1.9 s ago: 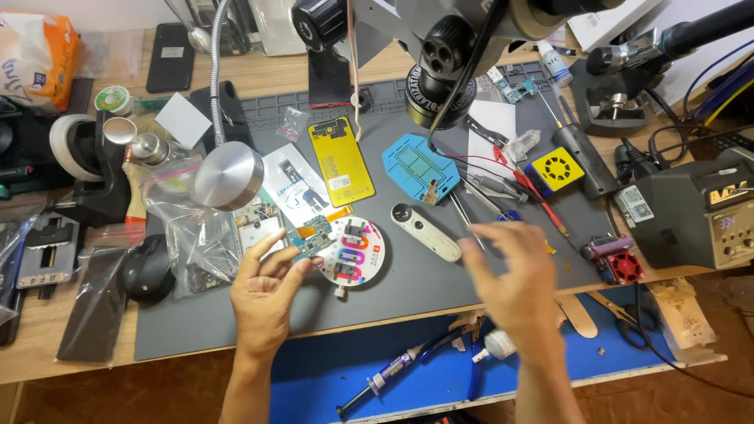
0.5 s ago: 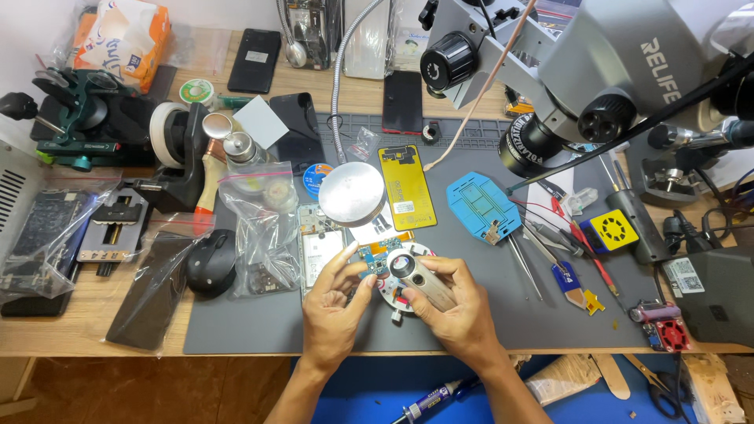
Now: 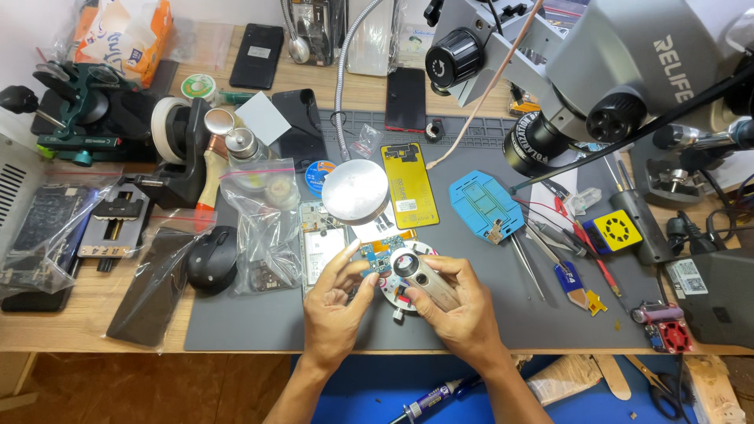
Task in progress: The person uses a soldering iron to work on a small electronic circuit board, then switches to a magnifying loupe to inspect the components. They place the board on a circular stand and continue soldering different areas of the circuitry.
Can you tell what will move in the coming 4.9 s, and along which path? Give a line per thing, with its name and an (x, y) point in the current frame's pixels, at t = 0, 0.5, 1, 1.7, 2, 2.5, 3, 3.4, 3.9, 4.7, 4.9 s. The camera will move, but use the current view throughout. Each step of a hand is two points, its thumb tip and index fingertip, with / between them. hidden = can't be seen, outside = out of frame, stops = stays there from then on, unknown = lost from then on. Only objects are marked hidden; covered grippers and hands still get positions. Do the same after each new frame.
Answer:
small blue circuit board: (381, 254) (381, 254) (381, 255) (380, 255) (380, 255) (363, 242) (343, 242) (338, 242) (362, 243) (372, 254) (372, 254)
white handheld magnifying loupe: (424, 279) (425, 281) (425, 281) (426, 282) (426, 282) (460, 266) (486, 248) (485, 248) (436, 266) (416, 284) (416, 284)
left hand: (375, 280)/(356, 244) (376, 281)/(357, 243) (376, 281)/(357, 243) (376, 282)/(356, 245) (376, 282)/(357, 245) (359, 273)/(332, 240) (341, 269)/(313, 238) (337, 269)/(305, 238) (355, 273)/(329, 238) (367, 279)/(344, 245) (367, 280)/(345, 244)
right hand: (411, 295)/(427, 266) (413, 296)/(426, 266) (413, 296)/(429, 266) (415, 296)/(427, 267) (414, 296)/(428, 267) (444, 279)/(463, 253) (472, 259)/(493, 241) (473, 258)/(492, 244) (424, 280)/(438, 245) (405, 299)/(420, 264) (405, 300)/(420, 265)

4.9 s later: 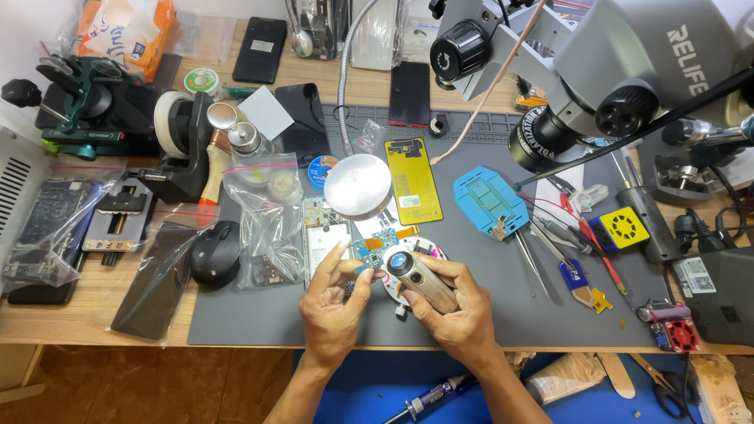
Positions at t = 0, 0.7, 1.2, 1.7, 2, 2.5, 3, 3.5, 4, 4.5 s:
white handheld magnifying loupe: (419, 280) (422, 280) (423, 281) (424, 280) (424, 281) (423, 282) (422, 283) (450, 261) (433, 263) (423, 271)
right hand: (408, 296)/(424, 261) (411, 296)/(426, 262) (411, 297)/(427, 262) (411, 297)/(428, 263) (412, 297)/(429, 263) (412, 299)/(427, 263) (412, 299)/(426, 263) (439, 280)/(454, 245) (428, 282)/(444, 250) (420, 289)/(433, 258)

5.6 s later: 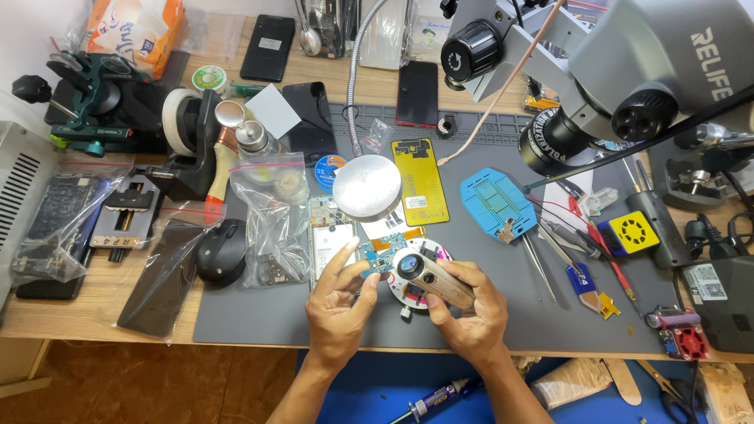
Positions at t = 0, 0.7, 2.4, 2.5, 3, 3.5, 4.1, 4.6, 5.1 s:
white handheld magnifying loupe: (434, 278) (471, 260) (483, 271) stops
soldering iron with green grip: hidden hidden hidden (691, 342) (444, 300) (434, 302) (431, 303) (435, 304) (448, 301)
right hand: (431, 297)/(445, 265) (463, 281)/(485, 250) unknown

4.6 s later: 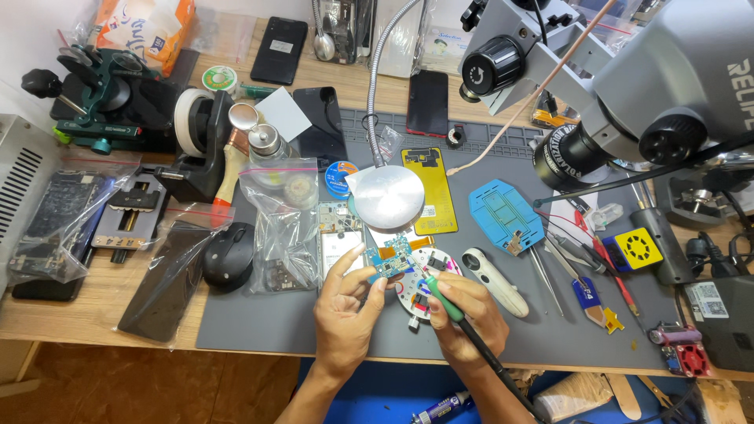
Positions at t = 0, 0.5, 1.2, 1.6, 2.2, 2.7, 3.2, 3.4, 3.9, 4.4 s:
soldering iron with green grip: (456, 314) (468, 312) (471, 307) stops
right hand: (435, 301)/(441, 290) (443, 302)/(451, 290) (446, 293)/(453, 283) stops

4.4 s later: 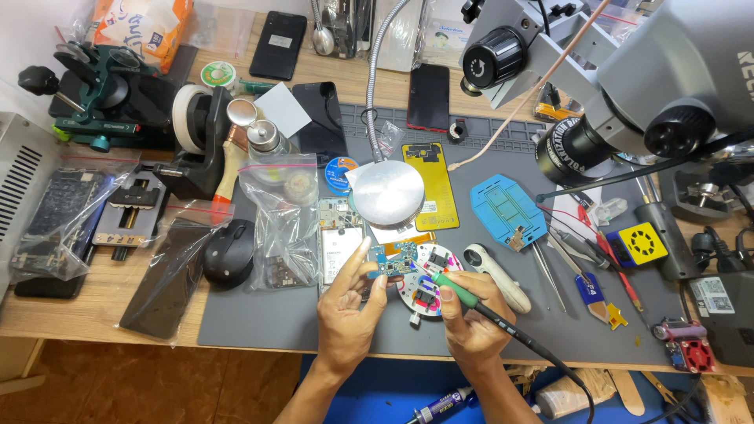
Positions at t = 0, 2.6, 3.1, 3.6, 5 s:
small blue circuit board: (394, 258) (458, 267) (445, 284) (386, 259) (400, 264)
white handheld magnifying loupe: (497, 277) (497, 277) (497, 277) (497, 277) (442, 295)
soldering iron with green grip: (474, 302) outside outside hidden hidden
left hand: (383, 282)/(365, 240) (456, 289)/(439, 246) (439, 309)/(419, 265) (384, 286)/(360, 242) (391, 295)/(372, 251)
right hand: (447, 289)/(453, 277) outside outside unknown

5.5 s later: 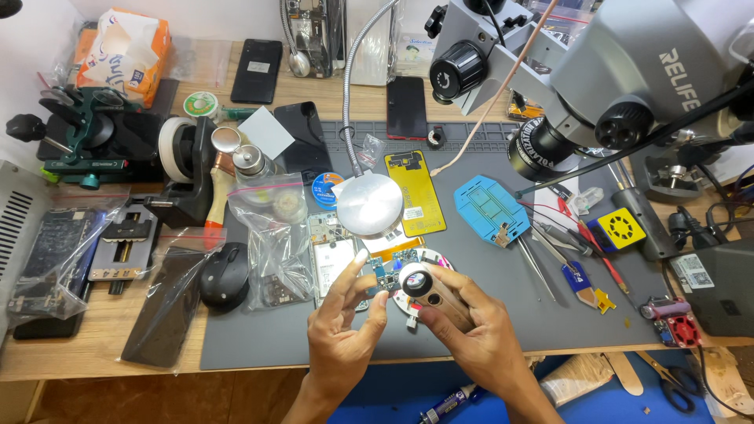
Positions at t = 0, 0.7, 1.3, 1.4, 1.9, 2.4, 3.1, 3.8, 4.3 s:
small blue circuit board: (391, 270) (393, 271) (368, 258) (355, 255) (327, 248) (326, 251) (313, 241) (323, 249) (324, 247)
white handheld magnifying loupe: (436, 294) (439, 297) (486, 270) (496, 270) (498, 264) stops
round white circuit board stand with colorful print: (422, 283) (422, 283) (422, 283) (422, 283) (422, 283) (423, 284) (434, 303) stops
left hand: (383, 301)/(361, 260) (387, 304)/(364, 263) (361, 289)/(335, 250) (347, 282)/(321, 242) (321, 279)/(290, 238) (323, 278)/(295, 237) (306, 266)/(279, 227) (315, 267)/(290, 230) (319, 269)/(294, 230)
right hand: (422, 312)/(425, 270) (427, 313)/(428, 273) (471, 285)/(491, 261) (483, 282)/(502, 262) (478, 279)/(501, 248) (424, 328)/(441, 256) (490, 284)/(474, 254) (487, 279)/(484, 271) (482, 285)/(476, 276)

